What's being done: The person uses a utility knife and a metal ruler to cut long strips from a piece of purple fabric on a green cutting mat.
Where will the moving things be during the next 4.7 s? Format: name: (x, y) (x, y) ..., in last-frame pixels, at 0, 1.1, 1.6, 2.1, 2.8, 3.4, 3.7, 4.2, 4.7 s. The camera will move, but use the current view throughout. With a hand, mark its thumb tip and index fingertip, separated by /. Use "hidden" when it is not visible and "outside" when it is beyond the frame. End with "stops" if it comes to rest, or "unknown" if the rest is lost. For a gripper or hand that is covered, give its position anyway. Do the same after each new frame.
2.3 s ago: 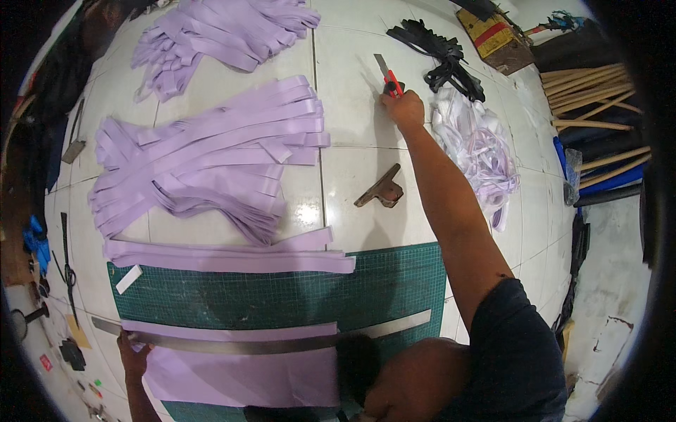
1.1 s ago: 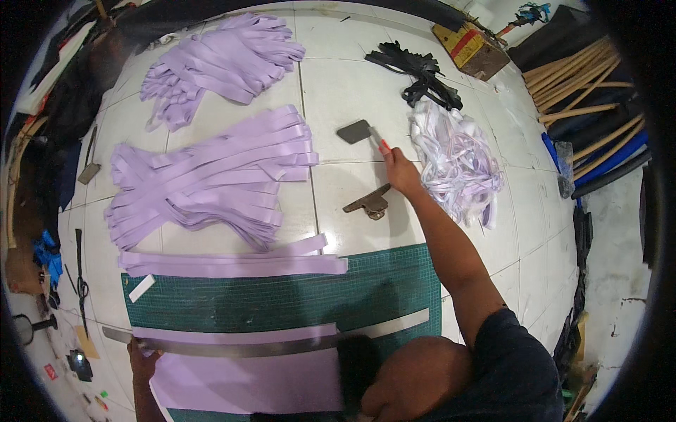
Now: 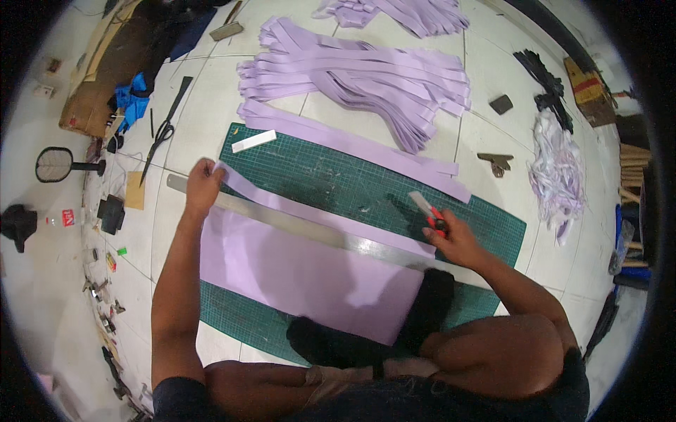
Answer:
red utility knife: (431, 213) (461, 182) (460, 260) (465, 256) (470, 273) (469, 271) (466, 271) (469, 274) (485, 272)
long metal ruler: (325, 235) (325, 235) (311, 231) (327, 224) (337, 248) (312, 240) (305, 235) (316, 240) (323, 243)
purple fabric strip: (322, 218) (353, 152) (361, 147) (361, 147) (361, 147) hidden hidden hidden hidden
left hand: (221, 171)/(217, 173) (254, 111)/(247, 112) (224, 203)/(214, 190) (233, 230)/(218, 207) (235, 229)/(218, 210) (240, 231)/(220, 206) (240, 230)/(219, 202) (237, 221)/(221, 202) (241, 218)/(219, 201)
right hand: (426, 235)/(435, 221) (455, 205)/(468, 189) (458, 277)/(469, 261) (464, 282)/(473, 259) (460, 292)/(468, 270) (462, 288)/(469, 272) (458, 284)/(468, 271) (455, 291)/(470, 275) (473, 295)/(487, 278)

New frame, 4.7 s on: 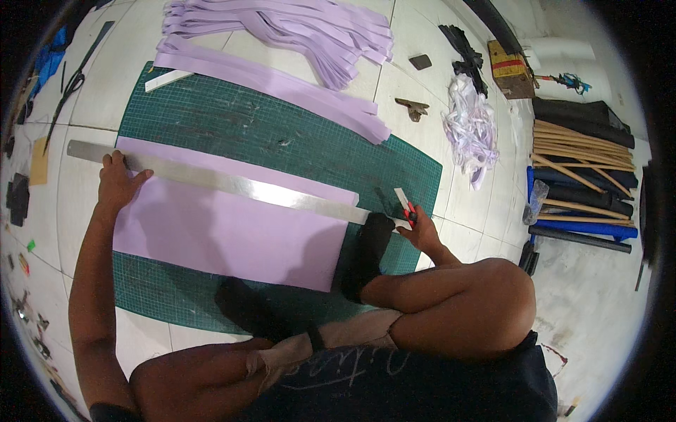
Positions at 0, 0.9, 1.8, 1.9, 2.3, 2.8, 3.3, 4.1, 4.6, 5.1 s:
red utility knife: (407, 208) (406, 211) (387, 192) (380, 163) (379, 151) (363, 161) (357, 163) (356, 164) (376, 114) (156, 86)
long metal ruler: (239, 186) (237, 188) (277, 190) (277, 190) (276, 193) (271, 197) (272, 198) (260, 194) (226, 183) (182, 172)
small white rectangular guide: (167, 79) (167, 79) (251, 115) (315, 144) (359, 164) (353, 179) (350, 180) (350, 183) (360, 153) (141, 123)
left hand: (145, 174)/(121, 157) (146, 175)/(120, 162) (228, 145)/(216, 144) (296, 172)/(280, 167) (311, 212)/(306, 187) (277, 208)/(277, 191) (277, 208)/(278, 192) (281, 207)/(280, 183) (123, 166)/(112, 160) (123, 167)/(112, 164)
right hand: (398, 231)/(410, 214) (403, 227)/(411, 213) (371, 203)/(376, 194) (358, 179)/(362, 169) (363, 163)/(369, 148) (355, 177)/(360, 161) (352, 181)/(355, 159) (353, 181)/(356, 158) (367, 133)/(364, 115) (147, 104)/(159, 93)

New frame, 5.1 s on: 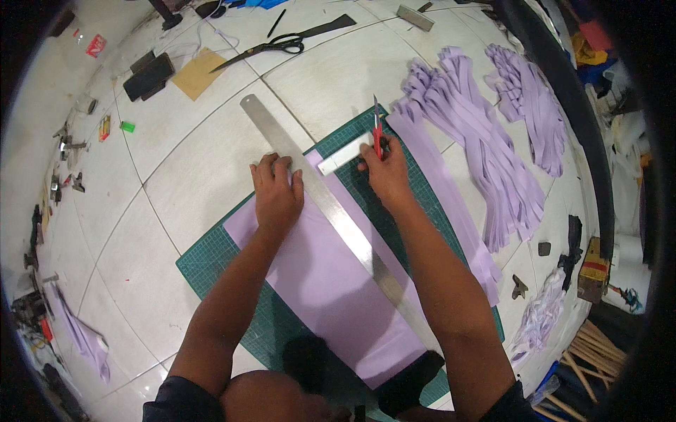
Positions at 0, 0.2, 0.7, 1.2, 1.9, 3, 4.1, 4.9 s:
red utility knife: (378, 135) (365, 124) (360, 126) (359, 125) (459, 272) (468, 312) (356, 202) (323, 179)
long metal ruler: (346, 227) (341, 215) (341, 219) (338, 218) (361, 259) (364, 278) (361, 264) (361, 264)
small white rectangular guide: (344, 154) (333, 145) (330, 147) (330, 146) (444, 295) (458, 326) (472, 317) (472, 317)
left hand: (297, 173)/(288, 160) (300, 174)/(292, 159) (299, 176)/(290, 161) (299, 175)/(290, 161) (285, 162)/(275, 145) (284, 176)/(264, 139) (301, 192)/(282, 141) (305, 197)/(312, 148)
right hand: (362, 144)/(373, 141) (351, 136)/(363, 132) (349, 139)/(360, 136) (348, 138)/(358, 137) (447, 286)/(452, 275) (461, 318)/(465, 310) (364, 228)/(370, 218) (335, 202)/(337, 193)

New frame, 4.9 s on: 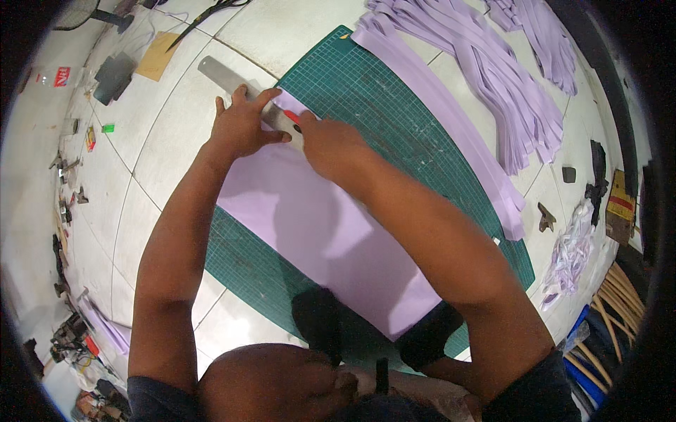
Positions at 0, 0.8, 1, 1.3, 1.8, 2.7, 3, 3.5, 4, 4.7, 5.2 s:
red utility knife: (293, 117) (470, 299) (475, 301) (487, 279) (296, 117) (373, 187) (458, 281) (489, 301) (423, 191) (518, 222) (531, 255)
purple fabric strip: hidden hidden hidden hidden hidden hidden hidden (377, 185) (365, 173) (442, 117) (449, 132)
left hand: (283, 141)/(279, 90) (261, 125)/(262, 84) (261, 123)/(265, 84) (266, 130)/(260, 82) (284, 139)/(261, 78) (278, 134)/(273, 84) (271, 129)/(270, 83) (274, 131)/(264, 78) (287, 89)/(276, 89) (374, 13)/(364, 12) (328, 70)/(311, 49)
right hand: (311, 138)/(313, 129) (478, 313)/(482, 307) (483, 313)/(486, 306) (493, 296)/(497, 285) (314, 142)/(319, 134) (394, 208)/(392, 195) (469, 297)/(470, 289) (501, 314)/(502, 305) (409, 215)/(427, 205) (502, 241)/(519, 231) (524, 267)/(538, 257)

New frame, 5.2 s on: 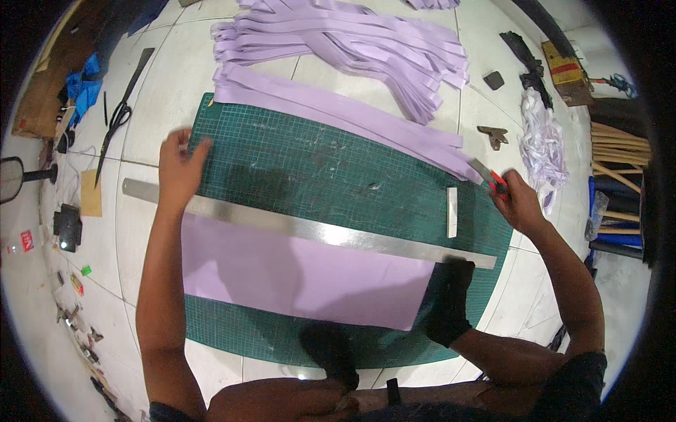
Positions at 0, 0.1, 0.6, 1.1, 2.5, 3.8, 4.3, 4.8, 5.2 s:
red utility knife: (493, 179) (513, 195) (526, 248) (462, 240) (463, 246) (439, 185) (460, 197) (445, 202) (447, 203)
long metal ruler: (306, 229) (306, 229) (306, 229) (327, 223) (300, 222) (302, 231) stops
small white rectangular guide: (452, 212) (452, 212) (452, 212) (452, 212) (452, 212) (449, 219) (446, 228) (439, 232) (440, 234)
purple fabric sheet: (301, 275) (301, 275) (299, 275) (304, 268) (305, 259) (298, 264) stops
left hand: (207, 143)/(187, 131) (205, 178)/(186, 163) (224, 245)/(194, 223) (213, 246)/(186, 217) (220, 247)/(186, 212) (213, 233)/(174, 212) stops
right hand: (492, 195)/(502, 177) (510, 212)/(519, 195) (531, 264)/(536, 244) (457, 264)/(468, 241) (459, 264)/(465, 247) (439, 203)/(444, 181) (449, 213)/(446, 201) (439, 217)/(439, 203) (439, 218)/(439, 205)

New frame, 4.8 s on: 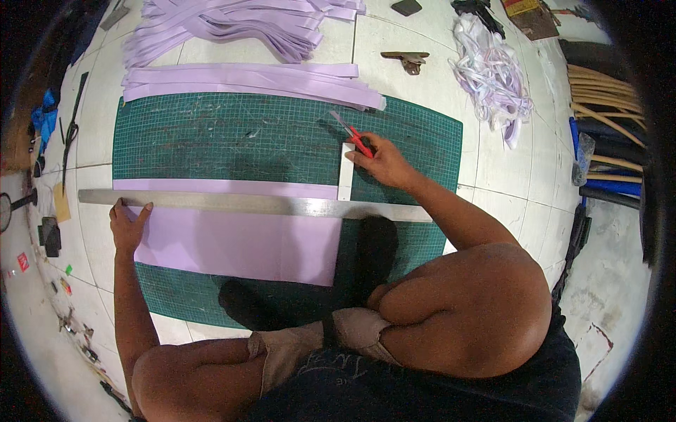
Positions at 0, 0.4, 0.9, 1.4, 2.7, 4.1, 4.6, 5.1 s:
red utility knife: (356, 140) (358, 141) (368, 142) (190, 99) (128, 125) (285, 92) (364, 140) (359, 144)
long metal ruler: (257, 204) (248, 204) (237, 204) (191, 196) (158, 197) (214, 195) (239, 206) (252, 207)
small white rectangular guide: (345, 172) (347, 174) (351, 172) (181, 147) (129, 164) (275, 143) (341, 172) (344, 174)
right hand: (348, 156)/(352, 143) (349, 158)/(352, 145) (353, 157)/(359, 144) (176, 122)/(189, 110) (126, 145)/(134, 134) (269, 116)/(281, 103) (348, 152)/(354, 143) (348, 157)/(355, 143)

